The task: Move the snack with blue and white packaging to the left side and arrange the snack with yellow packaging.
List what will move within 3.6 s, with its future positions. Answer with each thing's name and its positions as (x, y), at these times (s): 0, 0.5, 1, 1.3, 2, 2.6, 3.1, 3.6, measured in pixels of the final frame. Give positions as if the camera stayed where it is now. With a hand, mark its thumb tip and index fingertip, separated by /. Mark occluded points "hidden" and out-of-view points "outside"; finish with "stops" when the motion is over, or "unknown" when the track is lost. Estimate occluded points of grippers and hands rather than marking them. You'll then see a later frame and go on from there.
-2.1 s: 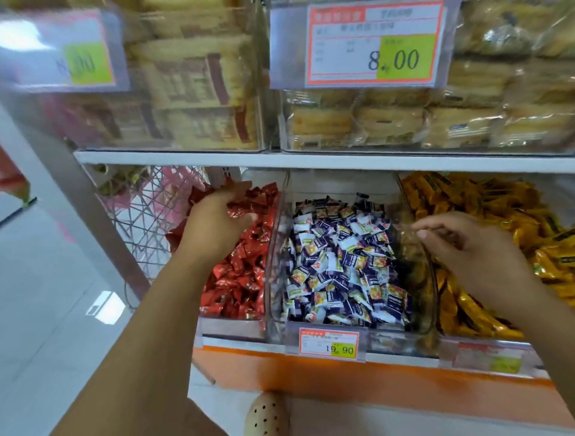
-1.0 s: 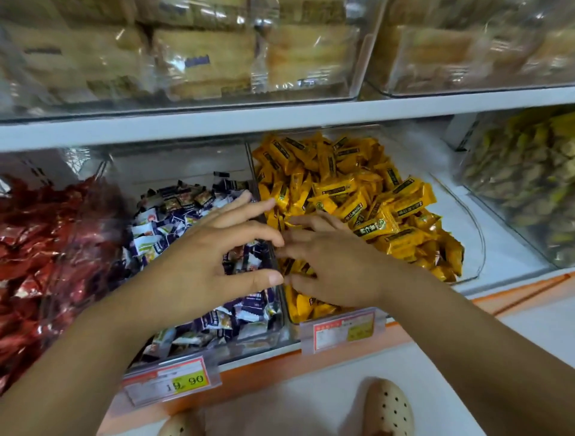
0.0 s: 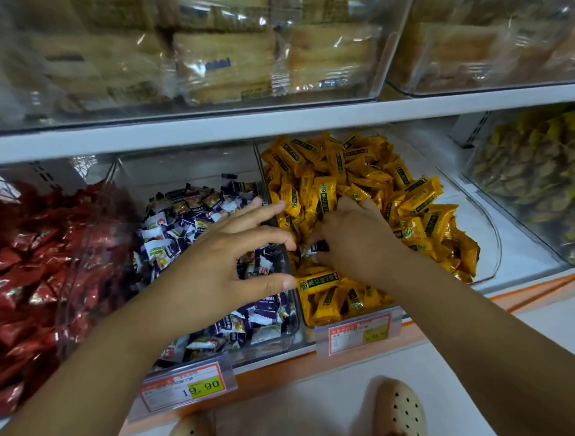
pile of yellow wrapped snacks: (364, 216) (365, 217) (365, 215) (365, 215) (373, 217) (373, 217) (358, 224) (360, 229)
blue and white wrapped candy: (314, 248) (311, 249) (301, 244) (308, 239) (239, 223) hidden hidden hidden
red wrapped candy: hidden hidden hidden hidden (162, 204) (42, 211) hidden hidden
left hand: (301, 285)/(304, 250) (298, 284)/(306, 242) (286, 282)/(302, 238) (279, 271)/(295, 232) (171, 212)/(173, 195) (52, 214)/(61, 180) (306, 238)/(299, 189) (302, 252)/(302, 220)
right hand: (302, 251)/(301, 238) (302, 250)/(293, 235) (289, 243)/(299, 237) (292, 239)/(292, 231) (238, 222)/(232, 184) (273, 206)/(248, 199) (330, 245)/(317, 222) (316, 228)/(304, 208)

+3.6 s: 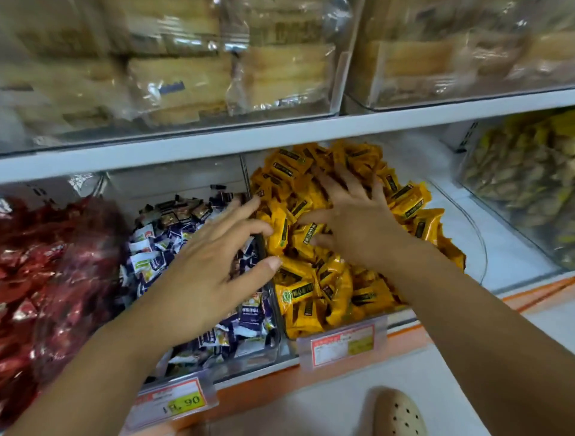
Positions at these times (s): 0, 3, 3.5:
pile of yellow wrapped snacks: (346, 238) (341, 250) (338, 250)
left hand: (279, 265)/(283, 231) (272, 279)/(276, 230) (271, 280)/(277, 230)
right hand: (303, 238)/(291, 218) (282, 239)/(263, 237) (277, 236)/(260, 235)

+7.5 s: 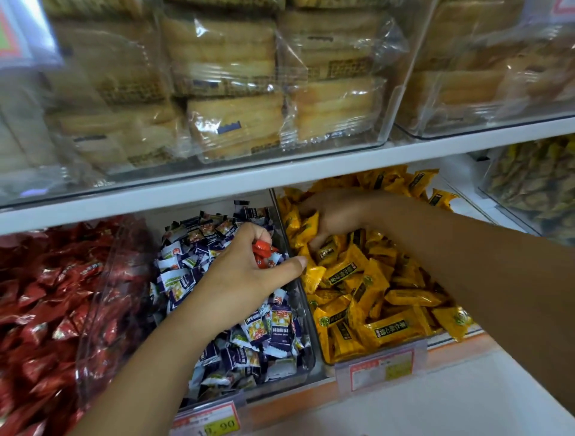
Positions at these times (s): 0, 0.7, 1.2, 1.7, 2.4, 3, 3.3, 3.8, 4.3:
pile of yellow wrapped snacks: (364, 270) (387, 270) (374, 264) (376, 269) (373, 271) (376, 258) (375, 257) (391, 259) (380, 257)
red wrapped candy: hidden hidden hidden hidden (339, 219) (280, 228) (280, 233) (272, 229) (286, 253)
left hand: (306, 257)/(276, 245) (311, 255)/(282, 239) (311, 256)/(283, 246) (308, 256)/(276, 246) (278, 217)/(283, 241) (297, 231)/(301, 218) (296, 233)/(298, 231) (289, 227)/(291, 228) (308, 250)/(313, 253)
right hand: (300, 251)/(289, 227) (357, 214)/(330, 191) (312, 206)/(298, 207) (314, 215)/(308, 211) (330, 226)/(313, 205) (403, 233)/(427, 182) (346, 254)/(385, 191) (309, 223)/(298, 203) (433, 255)/(426, 227)

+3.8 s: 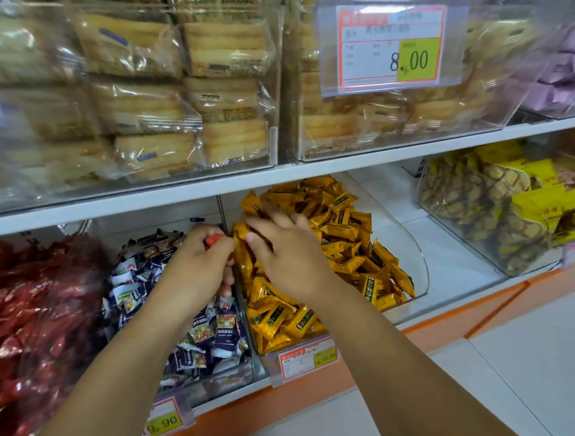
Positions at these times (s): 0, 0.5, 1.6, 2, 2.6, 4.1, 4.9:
pile of yellow wrapped snacks: (319, 261) (309, 259) (314, 267) (314, 267) (314, 261) (299, 267) (290, 265)
red wrapped candy: (215, 239) (221, 258) (237, 257) (259, 255) (243, 256) (233, 253) (46, 261)
blue and white wrapped candy: hidden hidden (316, 221) (288, 239) (271, 241) (262, 238) hidden
left hand: (230, 237)/(233, 238) (242, 255)/(244, 257) (264, 244)/(279, 232) (294, 242)/(296, 252) (278, 244)/(278, 252) (266, 245)/(272, 239) (73, 258)/(81, 238)
right hand: (248, 233)/(241, 216) (350, 255)/(349, 233) (326, 217)/(329, 226) (363, 277)/(354, 237) (344, 250)/(345, 210) (283, 224)/(282, 191) (303, 226)/(296, 216)

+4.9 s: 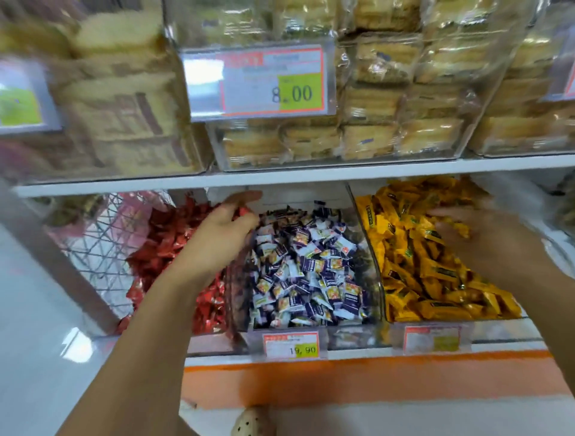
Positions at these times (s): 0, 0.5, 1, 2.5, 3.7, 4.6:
pile of yellow wrapped snacks: (427, 252) (421, 254) (439, 246) (450, 244) (452, 253) (449, 263)
blue and white wrapped candy: hidden hidden hidden hidden (512, 265) (452, 231)
left hand: (259, 213)/(263, 200) (216, 210)/(215, 186) (425, 255)/(408, 213) (460, 303)/(459, 240) (441, 246)/(451, 212) (473, 234)/(466, 226)
right hand: (438, 220)/(428, 211) (428, 235)/(410, 214) (434, 302)/(468, 236) (488, 285)/(502, 282) (447, 248)/(441, 219) (427, 219)/(427, 221)

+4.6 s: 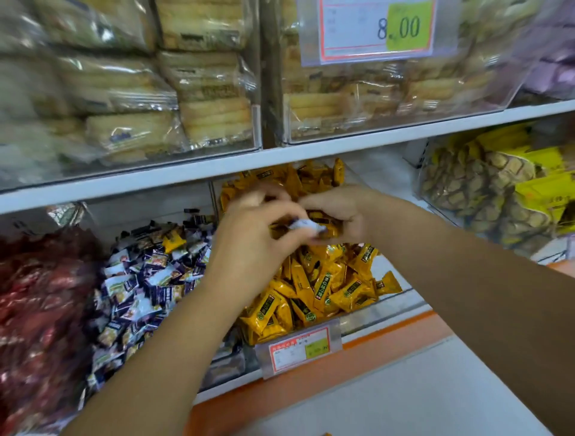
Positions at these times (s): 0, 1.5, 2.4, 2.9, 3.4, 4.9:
pile of yellow wrapped snacks: (310, 261) (300, 237) (299, 249) (302, 255) (295, 245) (304, 243)
left hand: (318, 228)/(314, 219) (258, 251)/(258, 214) (253, 262)/(256, 219) (280, 243)/(248, 171) (277, 251)/(277, 199) (313, 252)/(312, 226)
right hand: (290, 214)/(291, 217) (261, 326)/(274, 273) (318, 229)/(320, 222) (254, 215)/(260, 204) (338, 271)/(330, 258) (340, 278)/(334, 211)

